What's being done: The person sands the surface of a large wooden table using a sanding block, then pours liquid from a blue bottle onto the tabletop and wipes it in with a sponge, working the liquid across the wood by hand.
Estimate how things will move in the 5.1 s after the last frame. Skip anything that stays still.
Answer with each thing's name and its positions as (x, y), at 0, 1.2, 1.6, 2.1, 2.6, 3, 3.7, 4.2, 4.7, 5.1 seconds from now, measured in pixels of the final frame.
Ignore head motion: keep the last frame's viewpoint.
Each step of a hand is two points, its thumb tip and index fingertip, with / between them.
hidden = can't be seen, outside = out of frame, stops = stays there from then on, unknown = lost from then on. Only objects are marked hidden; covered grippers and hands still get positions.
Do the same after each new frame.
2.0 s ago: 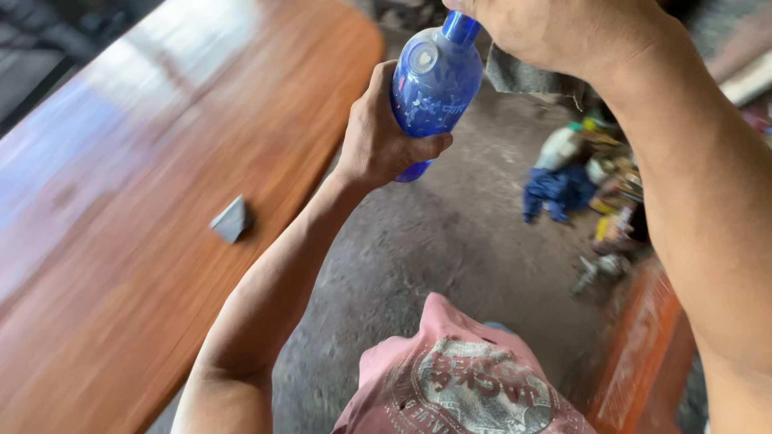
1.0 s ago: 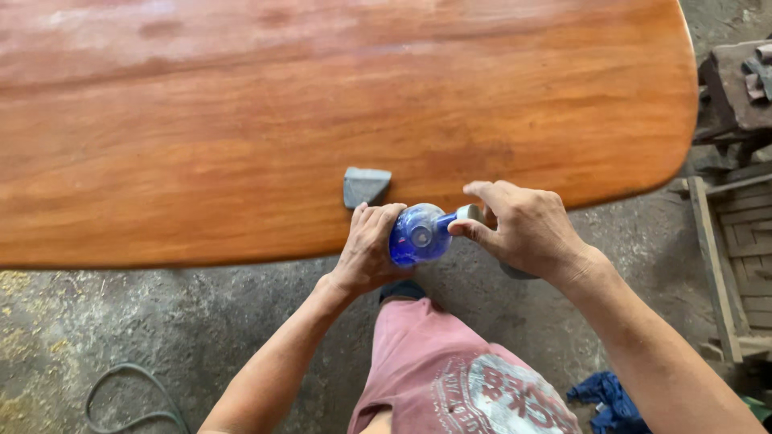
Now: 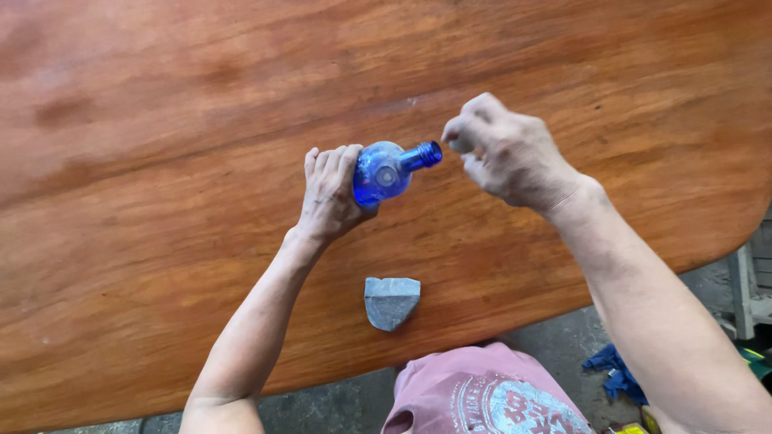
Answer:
blue glass bottle: (384, 172) (331, 106) (333, 104) (337, 100) (353, 98) (484, 179) outside outside outside outside
silver bottle cap: (460, 142) (547, 149) (554, 154) (559, 156) (568, 158) (619, 194) outside outside outside outside
grey and yellow sanding pad: hidden (561, 205) (566, 210) (570, 212) (577, 219) (645, 267) outside outside outside outside
left hand: (374, 194)/(360, 145) (328, 140)/(322, 80) (330, 137)/(325, 76) (332, 133)/(330, 71) (348, 129)/(340, 73) (470, 204)/(476, 148) outside outside outside outside
right hand: (470, 151)/(454, 139) (536, 158)/(546, 135) (543, 164)/(555, 140) (548, 165)/(559, 141) (555, 171)/(567, 140) (605, 215)/(632, 177) outside outside outside outside

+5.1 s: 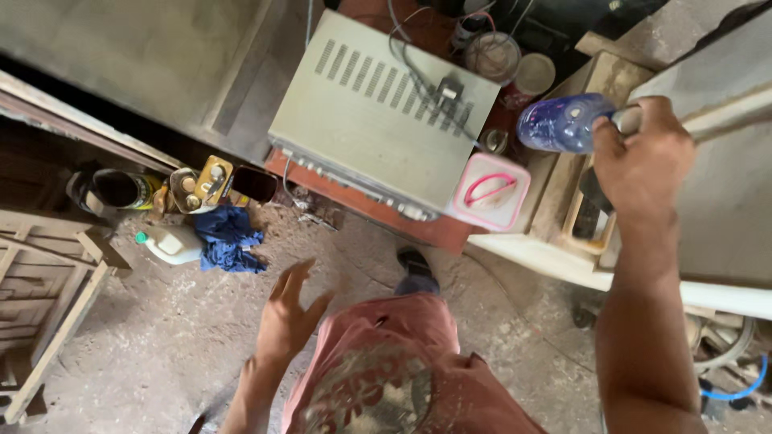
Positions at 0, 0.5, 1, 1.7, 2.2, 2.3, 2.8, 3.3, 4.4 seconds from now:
blue glass bottle: (564, 123) (527, 118) (510, 124) hidden hidden hidden hidden hidden hidden
silver bottle cap: (627, 119) (558, 110) (521, 104) hidden hidden hidden hidden hidden hidden
grey and yellow sanding pad: (484, 272) (544, 148) (526, 145) outside outside outside outside outside outside
left hand: (328, 295)/(310, 260) (346, 275)/(332, 242) (337, 303)/(318, 271) outside outside outside outside outside outside
right hand: (603, 126)/(627, 122) (540, 97)/(561, 89) (505, 103)/(527, 92) outside outside outside outside outside outside

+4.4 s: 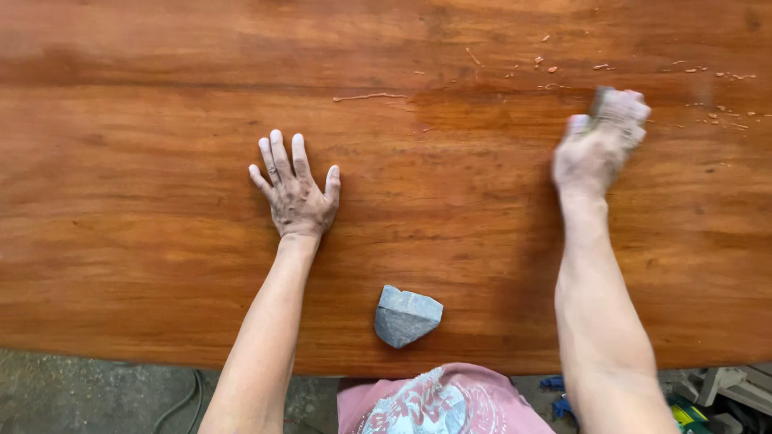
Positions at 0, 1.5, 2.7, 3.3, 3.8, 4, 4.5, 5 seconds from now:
grey and yellow sanding pad: (608, 111) (660, 107) (378, 123) (571, 123) (596, 96) (328, 99) (397, 115) (571, 150)
left hand: (335, 171)/(296, 137) (334, 173)/(295, 140) (332, 174)/(293, 139) (333, 174)/(292, 140) (333, 176)/(294, 142) (331, 175)/(294, 140) (330, 176)/(292, 142) (318, 167)/(280, 136)
right hand: (552, 108)/(571, 84) (617, 104)/(638, 97) (415, 133)/(423, 100) (514, 134)/(524, 111) (549, 95)/(598, 73) (345, 116)/(369, 63) (419, 123)/(430, 83) (565, 161)/(596, 129)

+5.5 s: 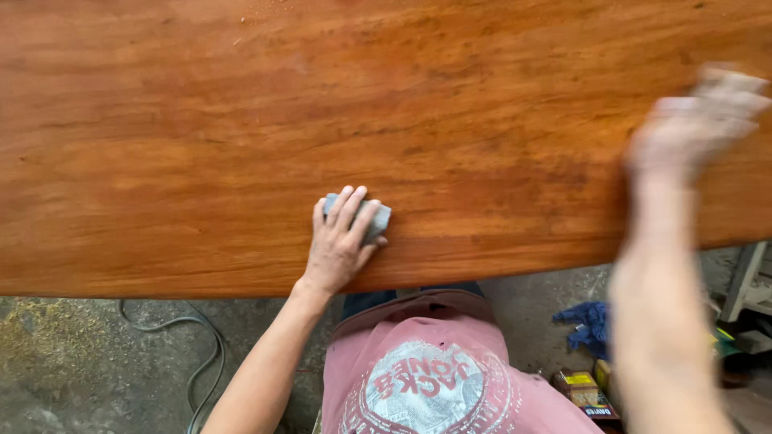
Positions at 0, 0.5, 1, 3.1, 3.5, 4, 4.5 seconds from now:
grey and yellow sanding pad: (721, 92) (659, 138) (512, 126) hidden (638, 178) (377, 248) (321, 204)
folded grey sandpaper: (359, 218) (174, 272) (236, 242) (241, 197) (241, 197) (220, 190) (216, 217)
left hand: (377, 241)/(373, 205) (197, 254)/(171, 241) (255, 233)/(234, 210) (348, 52)/(303, 13) (342, 56)/(304, 21) (253, 206)/(191, 184) (267, 232)/(225, 206)
right hand: (662, 99)/(692, 77) (586, 128)/(632, 98) (492, 137)/(518, 107) (660, 59)/(770, 19) (578, 198)/(636, 155) (386, 266)/(380, 223) (332, 223)/(347, 167)

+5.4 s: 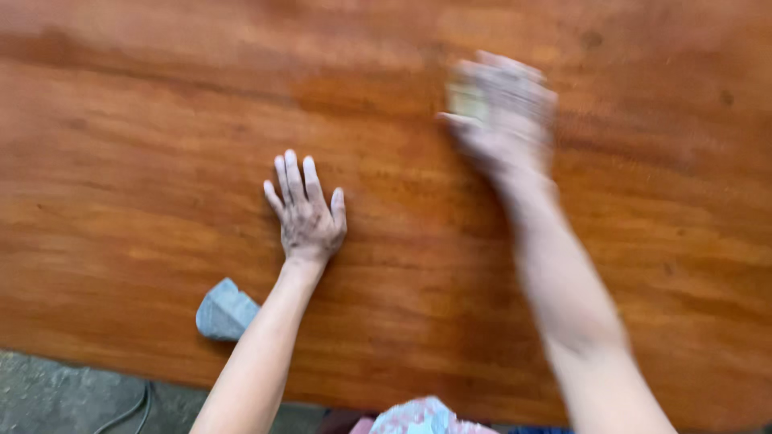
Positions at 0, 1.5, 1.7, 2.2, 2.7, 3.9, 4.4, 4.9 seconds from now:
grey and yellow sanding pad: (480, 96) outside (531, 191) (619, 111) (631, 116) (534, 247) (678, 325) (439, 336)
left hand: (340, 192)/(305, 159) (490, 135)/(459, 74) (490, 134)/(460, 72) (490, 132)/(459, 70) (486, 136)/(456, 75) (490, 133)/(458, 71) (493, 131)/(461, 69) (486, 209)/(474, 167)
right hand: (464, 121)/(502, 72) (762, 145)/outside (522, 206)/(572, 158) (590, 133)/(651, 100) (587, 148)/(645, 116) (537, 256)/(586, 217) (668, 323)/(727, 304) (432, 356)/(451, 313)

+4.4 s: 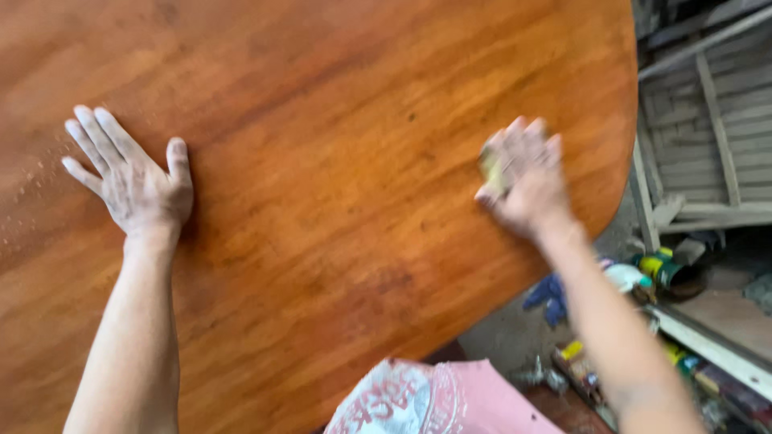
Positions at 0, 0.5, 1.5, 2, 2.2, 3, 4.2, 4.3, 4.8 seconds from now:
grey and yellow sanding pad: (507, 163) (326, 324) (263, 352) outside outside outside outside outside outside
left hand: (184, 139)/(96, 111) (266, 198)/(216, 175) (242, 400)/(195, 398) outside outside outside outside outside outside
right hand: (496, 169)/(531, 114) (337, 342)/(318, 300) (256, 355)/(255, 346) outside outside outside outside outside outside

